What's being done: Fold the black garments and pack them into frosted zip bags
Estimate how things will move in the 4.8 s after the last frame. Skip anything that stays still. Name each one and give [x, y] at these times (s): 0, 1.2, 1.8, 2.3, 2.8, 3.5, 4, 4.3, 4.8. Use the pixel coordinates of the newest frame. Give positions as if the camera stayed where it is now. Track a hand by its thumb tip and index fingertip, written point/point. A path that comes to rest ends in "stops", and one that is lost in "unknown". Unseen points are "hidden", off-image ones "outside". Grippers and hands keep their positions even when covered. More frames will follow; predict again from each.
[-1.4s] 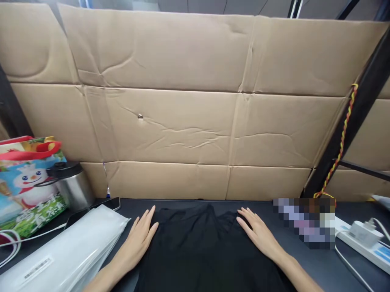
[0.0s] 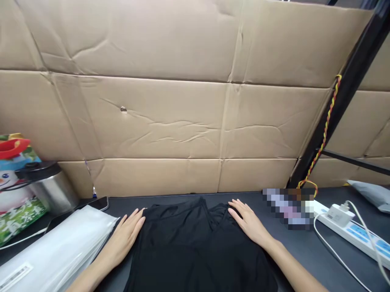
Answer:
black garment: [196, 245] [197, 260] [191, 276] [191, 267] [191, 233] [192, 236] [192, 234] [189, 232] [179, 237]
right hand: [230, 211]/[228, 204] [234, 222]/[229, 213] outside [245, 262]/[245, 271] [211, 203]/[210, 203] [229, 230]/[225, 212] [240, 212]/[233, 205] [241, 210]/[235, 199] [223, 219]/[206, 196]

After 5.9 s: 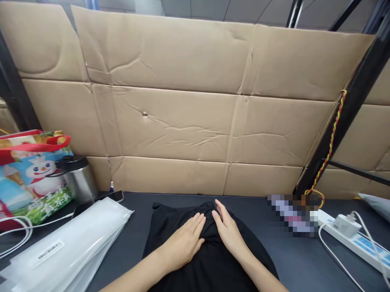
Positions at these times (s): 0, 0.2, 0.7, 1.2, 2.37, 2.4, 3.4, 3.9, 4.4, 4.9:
black garment: [178, 224] [177, 225] [187, 233] [182, 226] [180, 223] [180, 223] [188, 245] [184, 251] [185, 248] [186, 229]
frosted zip bag: [68, 242] [68, 242] [68, 242] [68, 242] [68, 242] [71, 244] [178, 213] stops
left hand: [203, 239]/[210, 220] [205, 239]/[210, 219] [165, 224]/[171, 210] [164, 224]/[170, 214] [91, 239]/[89, 241] [93, 237]/[90, 240] [186, 215]/[189, 219] [190, 221]/[195, 225] [192, 222]/[197, 224] [194, 218]/[197, 223]
right hand: [215, 210]/[215, 200] [210, 216]/[210, 198] [211, 214]/[196, 189] [169, 239]/[178, 209] [194, 233]/[185, 216] [195, 232]/[185, 216] [198, 263]/[183, 251] [184, 253]/[164, 240] [195, 235]/[189, 221] [197, 224]/[191, 212]

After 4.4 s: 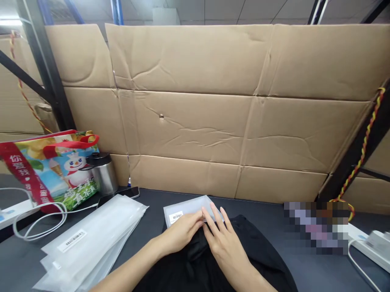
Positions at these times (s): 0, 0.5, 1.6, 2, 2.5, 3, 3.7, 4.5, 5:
black garment: [197, 246] [198, 227] [206, 217] [197, 221] [202, 218] [197, 219] [206, 217] [269, 218] [260, 215]
black garment: [210, 272] [210, 272] [210, 272] [210, 272] [210, 272] [210, 272] [210, 272] [204, 265] [197, 264]
frosted zip bag: [191, 211] [192, 210] [199, 217] [197, 220] [201, 219] [197, 219] [208, 217] [265, 218] [259, 215]
left hand: [205, 221]/[210, 223] [206, 217]/[210, 223] [208, 241]/[212, 218] [225, 230]/[230, 231] [179, 241]/[189, 222] [199, 228]/[202, 211] [191, 224]/[190, 205] [171, 245]/[178, 221] unknown
right hand: [207, 234]/[202, 220] [209, 224]/[204, 211] [235, 226]/[222, 218] [236, 227]/[224, 218] [228, 228]/[221, 212] [205, 230]/[204, 210] [226, 222]/[212, 211] [246, 225]/[241, 208] outside/[233, 285]

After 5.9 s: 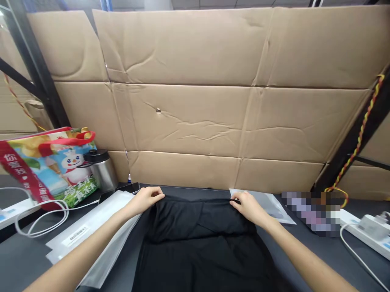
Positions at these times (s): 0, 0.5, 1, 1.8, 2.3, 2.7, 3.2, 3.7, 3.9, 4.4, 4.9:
black garment: [200, 221] [200, 222] [196, 224] [180, 223] [175, 222] [181, 220] [181, 221] [203, 221] [185, 225] [191, 219] [199, 222]
left hand: [166, 195]/[164, 199] [168, 224]/[175, 210] [245, 233]/[245, 216] [159, 219]/[166, 205] [161, 222]/[167, 205] [202, 244]/[206, 214] [198, 227]/[203, 212] [179, 218]/[184, 204] [172, 218]/[177, 203] stops
right hand: [231, 199]/[229, 199] [230, 229]/[225, 210] [244, 212]/[237, 202] [211, 221]/[193, 200] [195, 212]/[191, 199] [210, 205]/[207, 194] [210, 204]/[214, 194] [228, 200]/[220, 181] [205, 220]/[186, 197] [191, 230]/[186, 213] [197, 239]/[194, 213]

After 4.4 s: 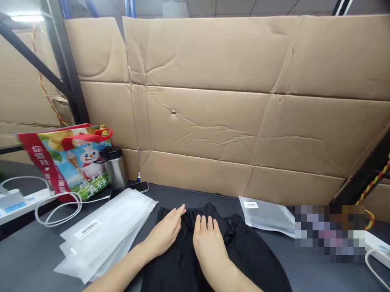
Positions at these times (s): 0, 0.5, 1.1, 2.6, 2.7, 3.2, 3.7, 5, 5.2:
black garment: [204, 223] [213, 227] [214, 224] [210, 244] [207, 246] [210, 236] [206, 230] [203, 210] [203, 210]
frosted zip bag: [105, 221] [105, 221] [109, 221] [200, 208] [202, 207] [199, 206] [198, 206] [201, 210] [201, 209]
left hand: [179, 221]/[187, 206] [180, 220]/[186, 206] [130, 213]/[128, 218] [209, 216]/[210, 223] [212, 218]/[213, 224] [212, 214]/[212, 220] [215, 212]/[217, 217] [225, 218]/[231, 214] unknown
right hand: [201, 234]/[196, 215] [208, 244]/[205, 217] [215, 236]/[206, 218] [210, 269]/[199, 232] [209, 257]/[198, 230] [222, 233]/[217, 221] [217, 218]/[213, 208] [235, 215]/[232, 220] [236, 215]/[232, 220]

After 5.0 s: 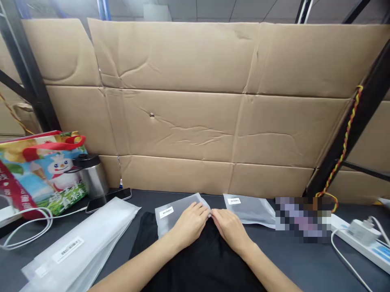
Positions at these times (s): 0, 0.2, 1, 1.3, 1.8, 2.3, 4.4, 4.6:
black garment: [185, 213] [185, 213] [185, 214] [184, 215] [181, 214] [186, 214] [246, 206] [246, 206]
black garment: [198, 258] [198, 258] [198, 258] [198, 258] [198, 258] [198, 258] [187, 258] [182, 242]
frosted zip bag: [182, 213] [183, 213] [183, 214] [182, 215] [179, 214] [185, 213] [243, 205] [243, 205]
right hand: [215, 215]/[213, 220] [216, 215]/[213, 219] [216, 219]/[214, 226] [216, 221]/[213, 223] [191, 228]/[185, 208] [200, 214]/[188, 203] [228, 239]/[224, 236] [215, 208]/[213, 209]

